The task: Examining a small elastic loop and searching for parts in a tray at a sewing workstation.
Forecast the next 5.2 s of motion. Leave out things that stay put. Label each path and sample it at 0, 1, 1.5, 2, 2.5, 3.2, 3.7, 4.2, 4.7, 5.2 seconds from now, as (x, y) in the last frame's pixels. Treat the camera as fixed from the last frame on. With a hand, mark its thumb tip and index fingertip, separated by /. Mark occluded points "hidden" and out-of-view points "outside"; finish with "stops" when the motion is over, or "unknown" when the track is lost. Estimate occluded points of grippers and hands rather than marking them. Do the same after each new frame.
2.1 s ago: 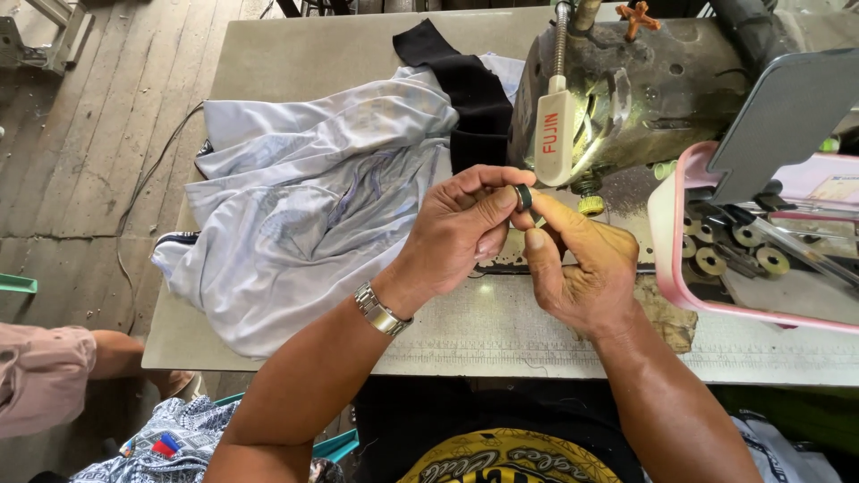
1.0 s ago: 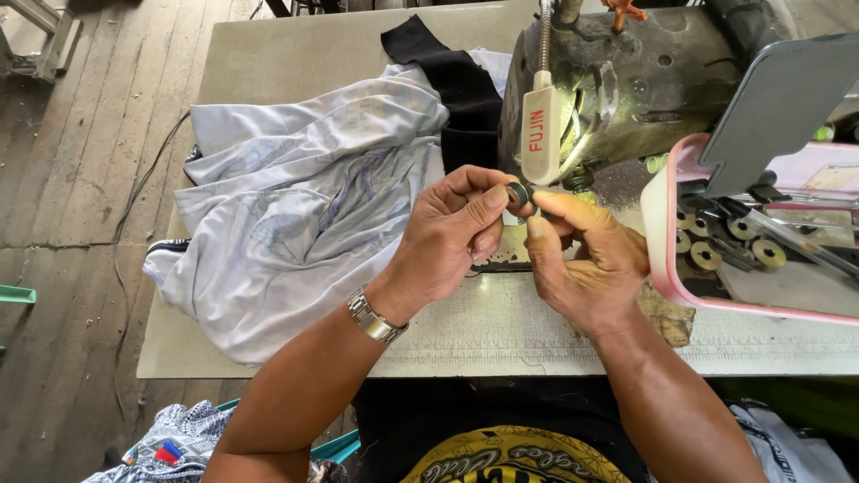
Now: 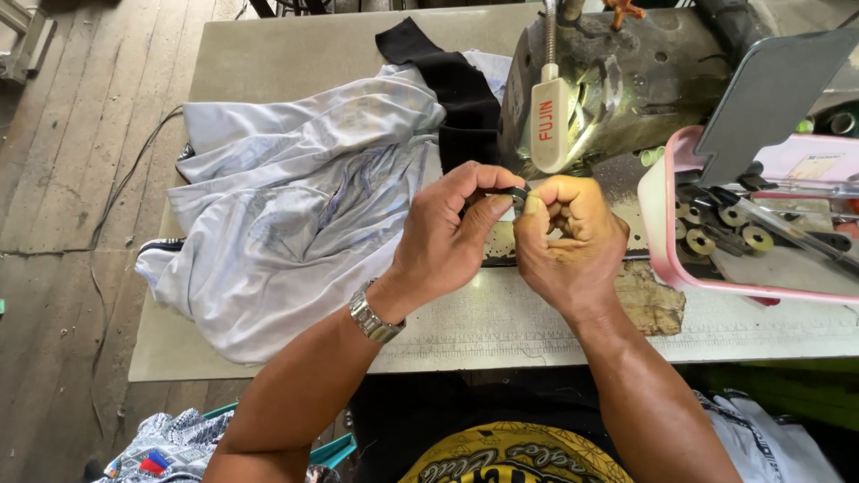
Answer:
small bobbin of dark green thread: (518, 196) (493, 184) (503, 192) (504, 193) (508, 190) (500, 189) (499, 182) (510, 195) (501, 194) (506, 188)
left hand: (504, 189)/(519, 178) (482, 182)/(499, 170) (490, 191)/(504, 179) (494, 191)/(509, 182) (495, 189)/(508, 179) (488, 189)/(501, 178) (487, 185)/(500, 165) (497, 191)/(512, 176) (491, 196)/(506, 183) (497, 193)/(515, 167)
right hand: (538, 193)/(531, 198) (516, 223)/(512, 204) (510, 196)/(513, 188) (514, 193)/(508, 192) (525, 183)/(522, 188) (539, 189)/(533, 204) (513, 190)/(511, 184) (531, 184)/(523, 195) (534, 201)/(531, 208) (520, 196)/(520, 184)

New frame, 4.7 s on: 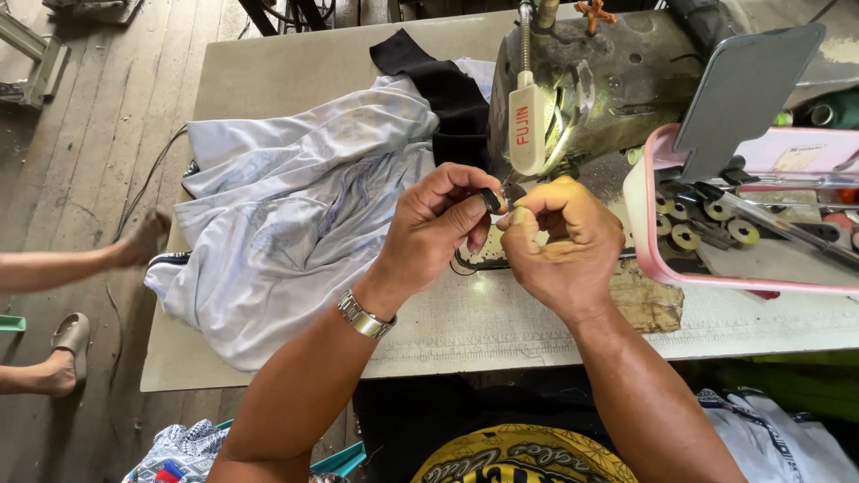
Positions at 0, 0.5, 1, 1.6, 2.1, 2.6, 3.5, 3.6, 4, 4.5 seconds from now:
left hand: (481, 203)/(494, 189) (486, 199)/(501, 173) (484, 198)/(496, 175) (492, 202)/(498, 184) (485, 199)/(493, 183) (490, 204)/(496, 184) (482, 200)/(486, 192) (482, 199)/(486, 191) (479, 200)/(483, 194) (494, 203)/(499, 192)
right hand: (522, 206)/(519, 213) (509, 202)/(507, 190) (506, 204)/(508, 188) (516, 198)/(500, 193) (517, 198)/(500, 190) (524, 194)/(509, 190) (505, 204)/(497, 204) (501, 203)/(497, 206) (509, 204)/(494, 203) (510, 208)/(496, 214)

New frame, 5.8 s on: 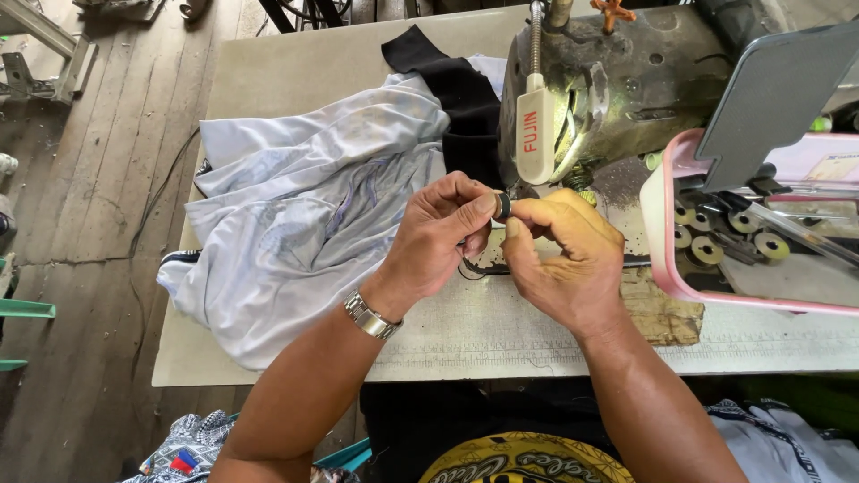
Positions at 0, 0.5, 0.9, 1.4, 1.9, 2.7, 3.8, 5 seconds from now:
small bobbin of dark green thread: (502, 205) (503, 205) (507, 206) (507, 205) (510, 209) (506, 200) (502, 202) (518, 224)
left hand: (488, 200)/(490, 200) (488, 198)/(491, 198) (496, 204)/(498, 197) (492, 203)/(494, 199) (498, 205)/(511, 189) (491, 197)/(503, 202) (490, 199)/(501, 190) (503, 227)/(508, 205)
right hand: (514, 214)/(506, 211) (504, 211)/(508, 210) (514, 207)/(511, 210) (521, 210)/(506, 204) (525, 210)/(511, 209) (517, 206)/(506, 200) (517, 209)/(506, 200) (532, 221)/(531, 240)

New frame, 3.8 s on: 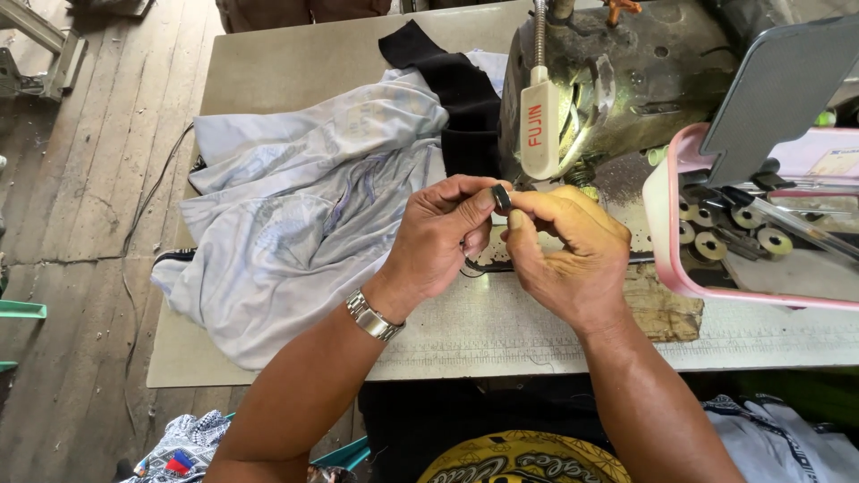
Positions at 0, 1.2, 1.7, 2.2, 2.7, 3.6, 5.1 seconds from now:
small bobbin of dark green thread: (501, 197) (517, 219) (517, 219) (510, 214) (519, 218) (511, 217) (507, 219)
left hand: (489, 194)/(500, 185) (503, 223)/(507, 200) (500, 219)/(514, 201) (499, 215)/(512, 192) (511, 217)/(519, 204) (498, 214)/(515, 206) (503, 221)/(516, 209)
right hand: (517, 204)/(505, 195) (532, 217)/(531, 236) (528, 222)/(531, 239) (533, 225)/(536, 213) (526, 226)/(534, 215) (525, 213)/(523, 224) (519, 234)/(520, 220)

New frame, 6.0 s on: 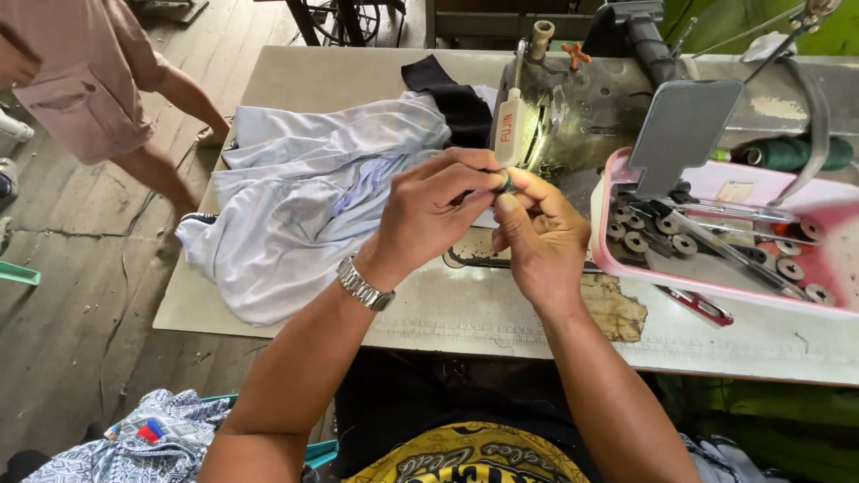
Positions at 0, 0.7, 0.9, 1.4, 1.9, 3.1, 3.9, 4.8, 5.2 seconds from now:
left hand: (496, 182)/(500, 177) (502, 177)/(500, 161) (507, 179)/(502, 161) (508, 198)/(498, 169) (499, 197)/(496, 179) stops
right hand: (502, 199)/(510, 169) (507, 201)/(509, 175) (509, 205)/(509, 176) (515, 206)/(507, 181) (508, 201)/(504, 184) (501, 208)/(508, 192) stops

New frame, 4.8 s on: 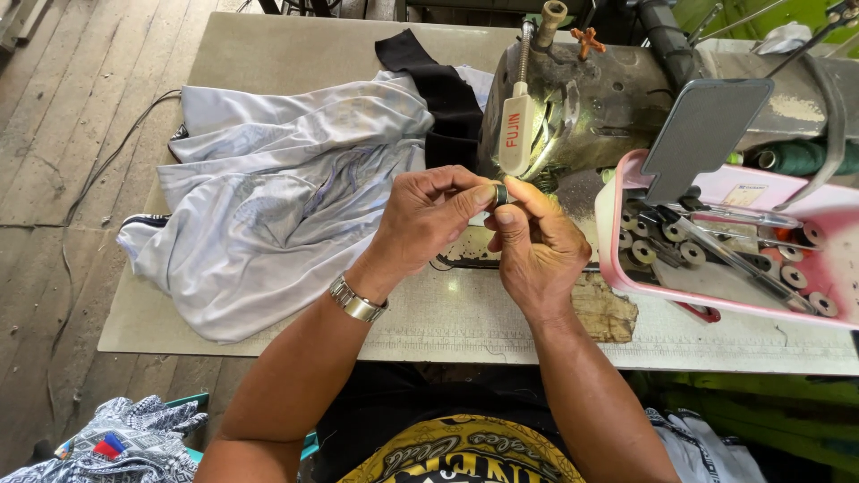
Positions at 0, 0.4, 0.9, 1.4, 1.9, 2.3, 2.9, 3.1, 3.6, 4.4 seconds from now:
small bobbin of dark green thread: (499, 196) (495, 196) (492, 195) (491, 208) (491, 219) (491, 219) (490, 210) (489, 212) (499, 221) (501, 222)
left hand: (485, 194)/(492, 191) (486, 194)/(494, 181) (478, 193)/(486, 181) (487, 202)/(490, 194) (487, 224)/(489, 210) (486, 219)/(487, 208) (481, 213)/(481, 197) (481, 216)/(485, 197) (493, 220)/(499, 204) (488, 211)/(502, 211)
right hand: (504, 205)/(512, 184) (501, 206)/(506, 188) (509, 203)/(499, 190) (506, 204)/(496, 204) (505, 212)/(498, 226) (508, 218)/(503, 231) (516, 215)/(517, 205) (503, 208)/(504, 214) (519, 218)/(508, 233) (529, 223)/(510, 240)

